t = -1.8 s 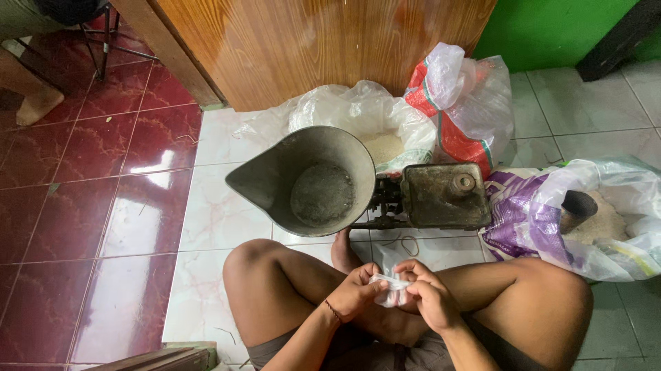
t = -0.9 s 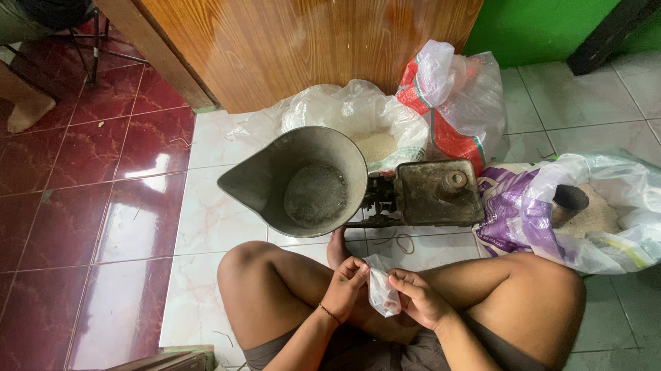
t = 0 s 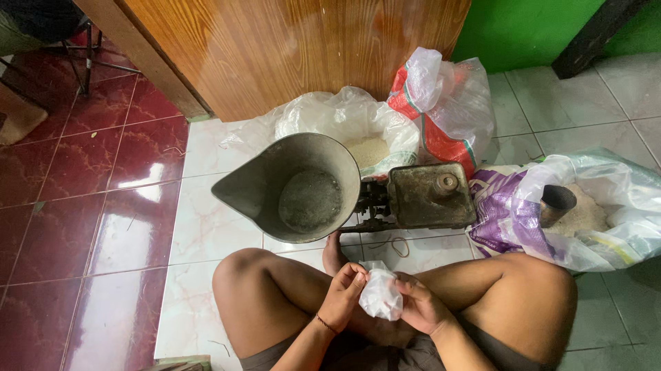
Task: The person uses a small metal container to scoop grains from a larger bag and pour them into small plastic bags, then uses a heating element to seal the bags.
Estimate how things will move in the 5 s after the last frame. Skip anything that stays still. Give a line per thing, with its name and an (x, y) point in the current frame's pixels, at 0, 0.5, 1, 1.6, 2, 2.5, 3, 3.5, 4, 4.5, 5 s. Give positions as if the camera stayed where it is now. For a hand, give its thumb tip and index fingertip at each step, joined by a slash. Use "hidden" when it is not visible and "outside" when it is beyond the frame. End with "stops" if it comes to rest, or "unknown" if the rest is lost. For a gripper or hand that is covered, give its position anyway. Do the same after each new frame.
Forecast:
small clear plastic bag: (380, 293) (374, 287) (367, 290) (386, 271) (377, 271) (374, 225) (386, 213) (385, 219) (377, 225) (382, 229) (374, 215)
left hand: (365, 274)/(365, 276) (363, 276)/(362, 284) (361, 271)/(357, 281) (370, 283)/(363, 270) (368, 279)/(364, 276) (369, 253)/(364, 245) (360, 240)/(357, 244) (350, 249)/(344, 256) (339, 248)/(341, 256) (358, 251)/(345, 265) (335, 249)/(335, 260)
right hand: (395, 283)/(395, 289) (384, 277)/(373, 282) (382, 277)/(379, 287) (406, 259)/(401, 264) (395, 263)/(392, 269) (385, 254)/(392, 245) (414, 242)/(436, 231) (424, 236)/(436, 231) (389, 258)/(401, 261) (396, 263)/(403, 267) (397, 229)/(398, 228)

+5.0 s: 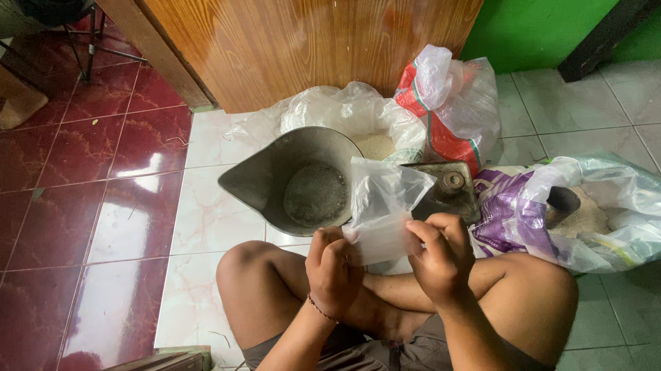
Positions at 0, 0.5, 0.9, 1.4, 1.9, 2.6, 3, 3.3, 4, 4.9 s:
small clear plastic bag: (385, 209) (397, 218) (396, 241) (393, 259) (380, 252) (380, 209) (382, 248) (386, 262) (402, 272) (389, 227)
left hand: (345, 242)/(346, 252) (367, 257)/(367, 268) (373, 285)/(360, 268) (347, 208)/(342, 229) (335, 199)/(327, 197) (393, 244)/(387, 252) (367, 256)/(360, 265) (364, 240)/(359, 250) (379, 241)/(378, 248) (376, 244)/(374, 243)
right hand: (408, 224)/(410, 223) (412, 221)/(428, 230) (410, 235)/(422, 229) (408, 237)/(408, 226) (411, 234)/(411, 227) (411, 226)/(421, 223) (400, 253)/(397, 247) (419, 270)/(414, 276) (428, 254)/(421, 268) (411, 243)/(422, 232)

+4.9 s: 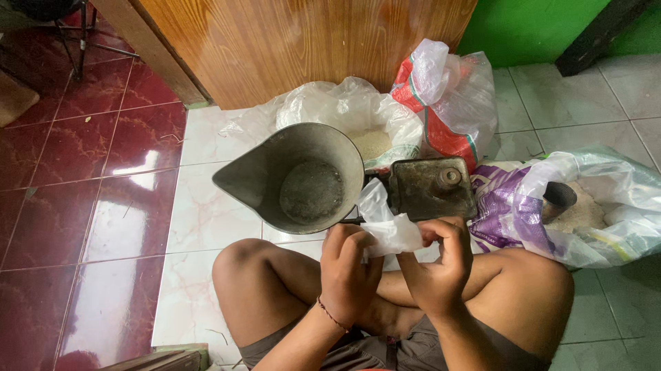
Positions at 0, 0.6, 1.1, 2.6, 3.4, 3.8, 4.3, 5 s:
small clear plastic bag: (385, 225) (395, 227) (399, 233) (392, 216) (386, 211) (379, 204) (377, 217) (317, 181)
left hand: (372, 242)/(370, 241) (383, 245)/(374, 232) (357, 264)/(359, 255) (360, 235)/(361, 235) (371, 217)/(366, 206) (367, 215)/(362, 202) (400, 242)/(377, 178) (334, 193)/(306, 157)
right hand: (408, 240)/(419, 229) (417, 238)/(416, 241) (433, 225)/(444, 229) (418, 222)/(424, 214) (399, 210)/(406, 201) (399, 191)/(404, 196) (381, 203)/(384, 198) (617, 193)/(620, 195)

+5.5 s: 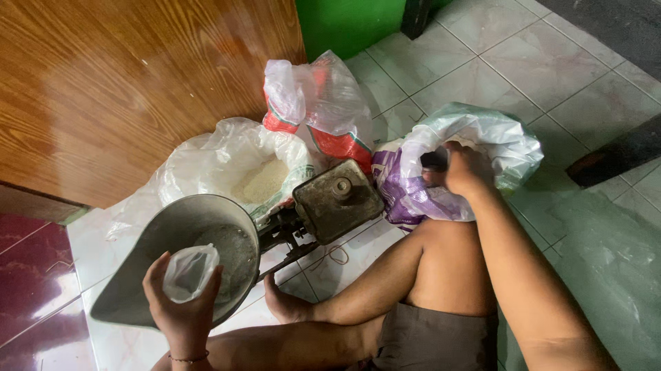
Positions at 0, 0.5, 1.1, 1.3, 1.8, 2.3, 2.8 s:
small clear plastic bag: (190, 273) (187, 276) (191, 274) (191, 275) (195, 273) (208, 273) (198, 275)
small metal tin can: (435, 165) (442, 161) (437, 174) (443, 166) (447, 159) (115, 261) (28, 314)
left hand: (217, 270)/(164, 256) (211, 271)/(159, 260) (214, 269)/(163, 258) (214, 270)/(165, 258) (218, 272)/(168, 256) (231, 276)/(188, 255) (216, 283)/(186, 254)
right hand: (421, 178)/(446, 152) (446, 176)/(440, 146) (432, 187)/(415, 168) (444, 180)/(433, 149) (440, 183)/(445, 130) (254, 225)/(213, 202) (193, 253)/(155, 278)

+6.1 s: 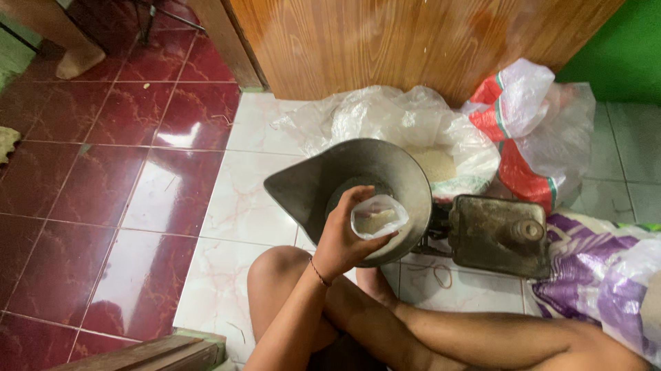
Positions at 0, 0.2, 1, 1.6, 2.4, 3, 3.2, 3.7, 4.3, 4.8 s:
small metal tin can: hidden (642, 237) (389, 190) (398, 193) outside outside outside outside outside (486, 191)

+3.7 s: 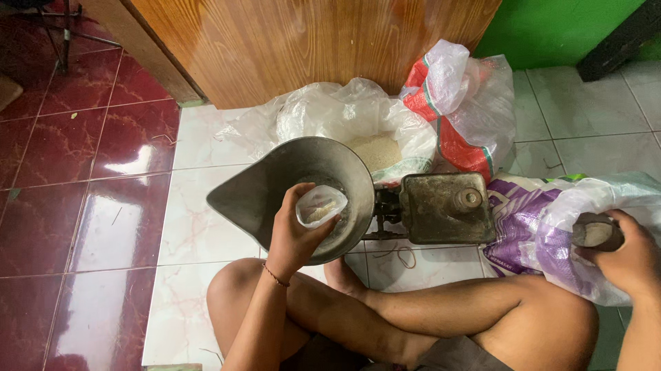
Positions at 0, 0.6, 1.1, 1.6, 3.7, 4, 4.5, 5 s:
small clear plastic bag: (320, 206) (321, 208) (323, 209) (320, 211) (323, 200) (329, 171) (339, 204) (346, 206)
small metal tin can: (597, 233) (621, 224) (408, 167) (331, 167) (637, 238) (611, 245) (603, 240) (584, 239)
left hand: (336, 219)/(314, 189) (337, 221)/(315, 188) (338, 224)/(317, 188) (334, 227)/(315, 187) (338, 212)/(319, 183) (343, 182)/(321, 159) (349, 205)/(329, 187) (331, 205)/(327, 205)
right hand: (574, 251)/(601, 214) (619, 271)/(595, 243) (420, 192)/(405, 162) (352, 178)/(319, 189) (608, 248)/(618, 243) (578, 252)/(643, 240) (576, 253)/(624, 227) (571, 249)/(581, 226)

